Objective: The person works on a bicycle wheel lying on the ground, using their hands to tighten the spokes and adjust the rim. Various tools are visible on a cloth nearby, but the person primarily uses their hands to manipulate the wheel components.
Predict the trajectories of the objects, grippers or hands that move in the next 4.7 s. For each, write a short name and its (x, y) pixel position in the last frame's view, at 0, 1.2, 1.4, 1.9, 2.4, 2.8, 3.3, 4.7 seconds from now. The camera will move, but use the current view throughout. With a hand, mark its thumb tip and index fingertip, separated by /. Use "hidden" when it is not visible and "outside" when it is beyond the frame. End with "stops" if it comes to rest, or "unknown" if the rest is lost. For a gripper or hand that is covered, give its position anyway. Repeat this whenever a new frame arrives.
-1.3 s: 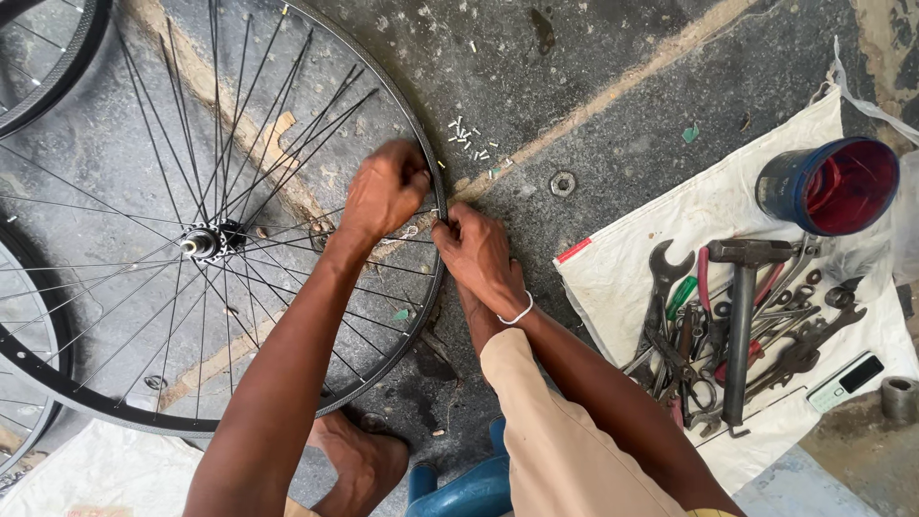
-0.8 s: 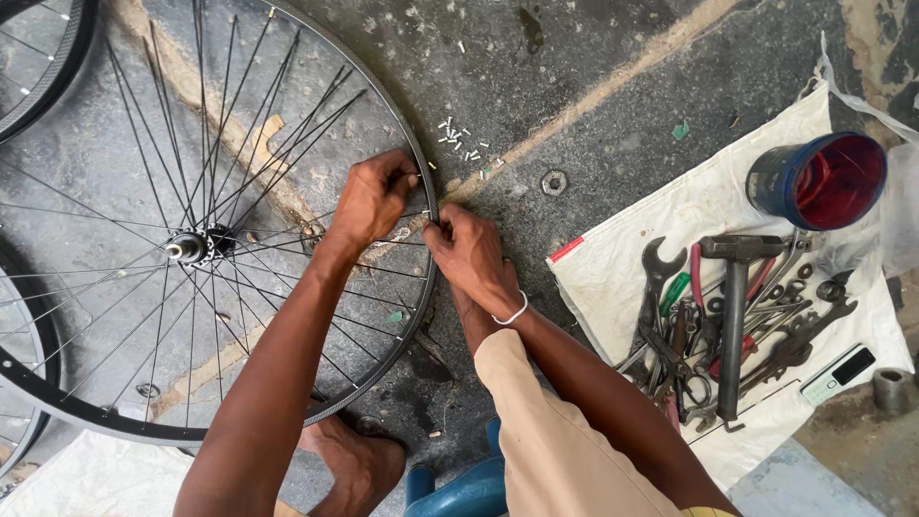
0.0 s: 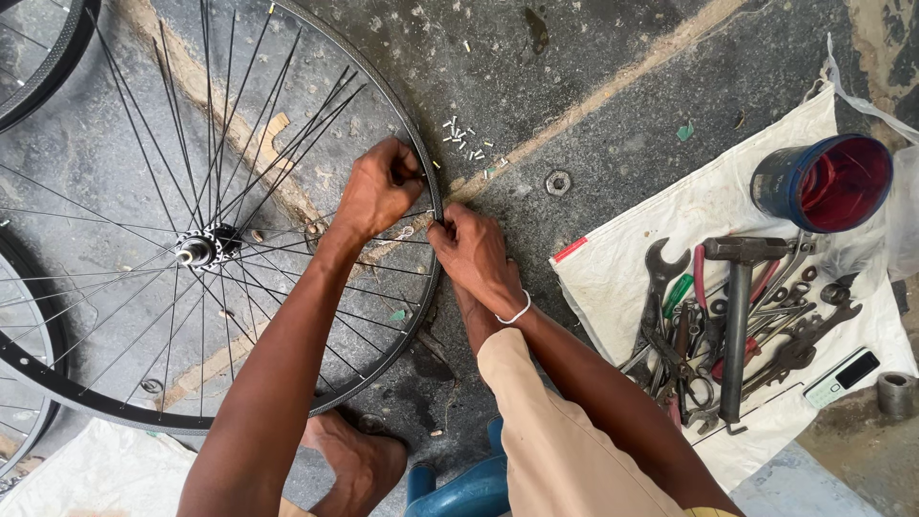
black spoked bicycle wheel with silver hub: (207, 247) (206, 250) (208, 247) (204, 242) (196, 231) (208, 235) stops
left hand: (407, 187)/(415, 176) (380, 173)/(388, 146) (412, 194)/(415, 175) (417, 202)/(419, 203) (403, 187)/(410, 182) (402, 189)/(413, 189) (405, 197)/(409, 183) (409, 185)/(412, 189)
right hand: (434, 225)/(446, 232) (432, 221)/(448, 225) (434, 221)/(448, 223) (435, 220)/(444, 214) (429, 225)/(441, 230) (436, 226)/(445, 231) (434, 228)/(446, 233) (455, 211)/(454, 214)

